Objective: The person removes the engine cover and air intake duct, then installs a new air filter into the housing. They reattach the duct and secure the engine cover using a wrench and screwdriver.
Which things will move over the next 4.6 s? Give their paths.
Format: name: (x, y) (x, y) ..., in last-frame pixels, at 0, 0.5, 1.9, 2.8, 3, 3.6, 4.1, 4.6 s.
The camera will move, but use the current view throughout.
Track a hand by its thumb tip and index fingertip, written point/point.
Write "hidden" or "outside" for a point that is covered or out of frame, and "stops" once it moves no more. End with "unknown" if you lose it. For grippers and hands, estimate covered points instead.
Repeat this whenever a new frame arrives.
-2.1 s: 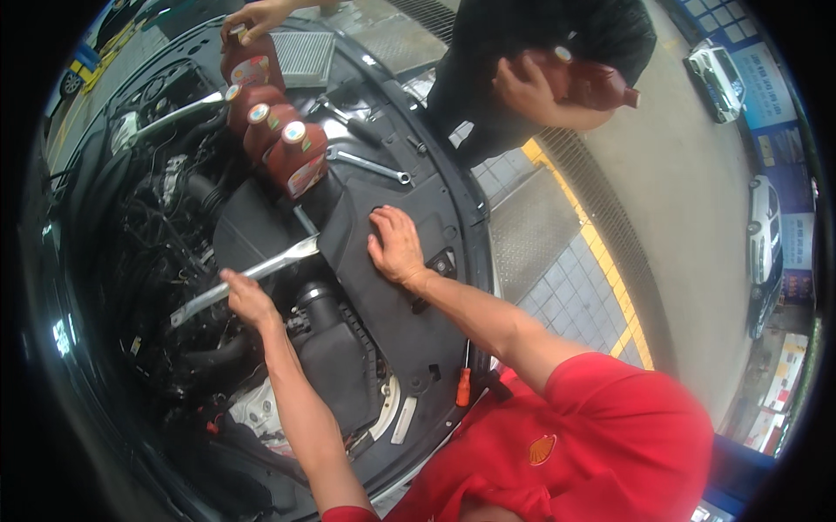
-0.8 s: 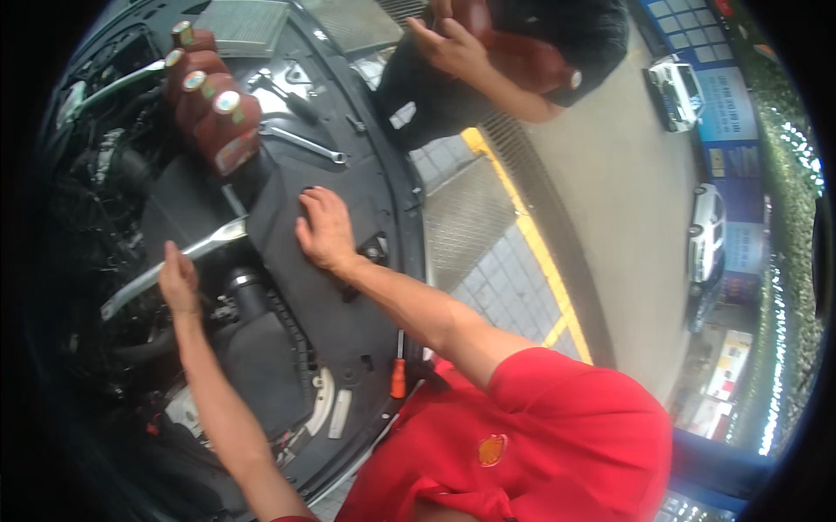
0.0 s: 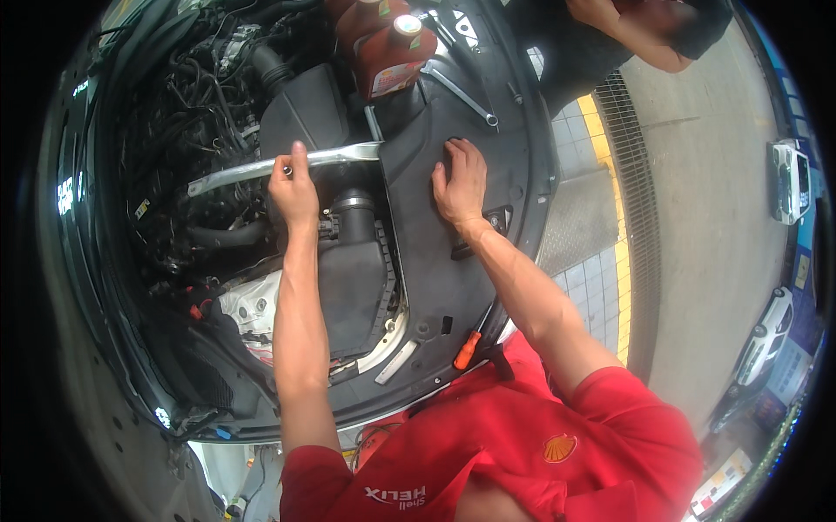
chrome socket extension bar: (287, 170) (278, 174) hidden (302, 194) (379, 168) (518, 137) (502, 83) (486, 42)
left hand: (293, 142)/(302, 165) (287, 150)/(294, 168) (291, 144)/(293, 180) (338, 161)/(331, 156) (466, 263)/(469, 246) (374, 298)/(354, 280) (313, 277)/(293, 269) (316, 281)/(295, 271)

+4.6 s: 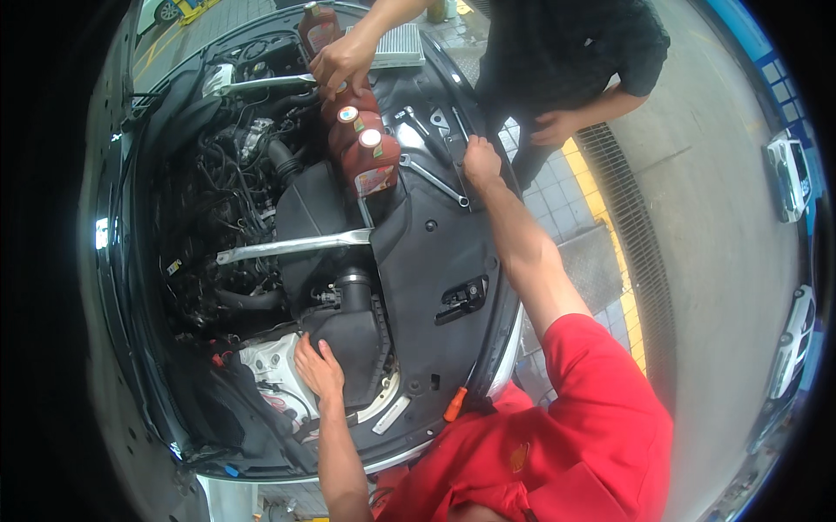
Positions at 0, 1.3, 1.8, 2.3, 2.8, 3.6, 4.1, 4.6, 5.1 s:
silver strut brace bar: (293, 244) (321, 311) (321, 304) (326, 297) (318, 304) stops
small dark metal bolt: (482, 173) (482, 173) (482, 173) (482, 173) (406, 234) (277, 346) (272, 347) (258, 345) hidden
right hand: (471, 148)/(472, 146) (340, 300)/(324, 293) (336, 297)/(326, 292) (359, 269)/(351, 257) (488, 176)/(487, 172) (285, 342)/(277, 334) (274, 347)/(270, 345) (268, 349)/(266, 345) (269, 355)/(270, 347)

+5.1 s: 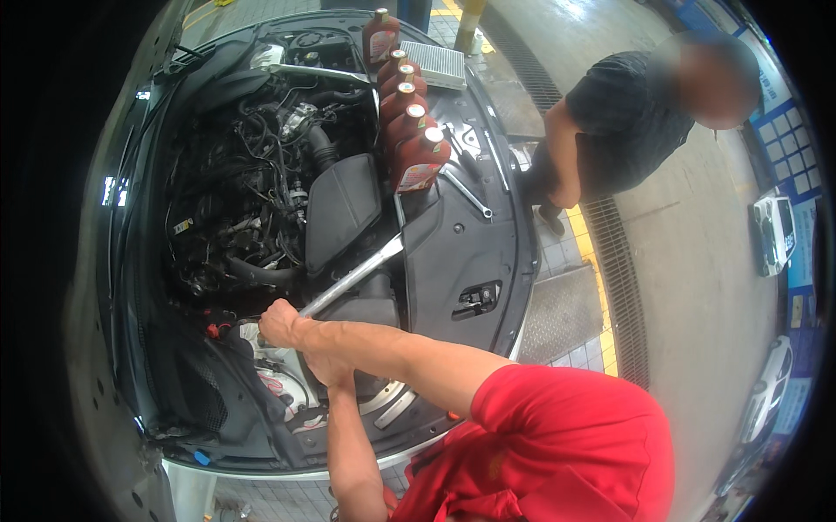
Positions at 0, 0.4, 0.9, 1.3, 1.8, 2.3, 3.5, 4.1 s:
left hand: (345, 331)/(311, 317) (348, 332)/(330, 321) (345, 328)/(319, 317) (343, 329)/(320, 318) (270, 321)/(254, 326) (261, 315)/(250, 320) (263, 318)/(252, 311) (260, 330)/(244, 319)
right hand: (269, 336)/(271, 329) (273, 339)/(273, 334) (269, 336)/(278, 328) (259, 330)/(275, 318) (451, 282)/(468, 281) (454, 290)/(462, 290) (446, 291)/(453, 293) (446, 293)/(452, 295)

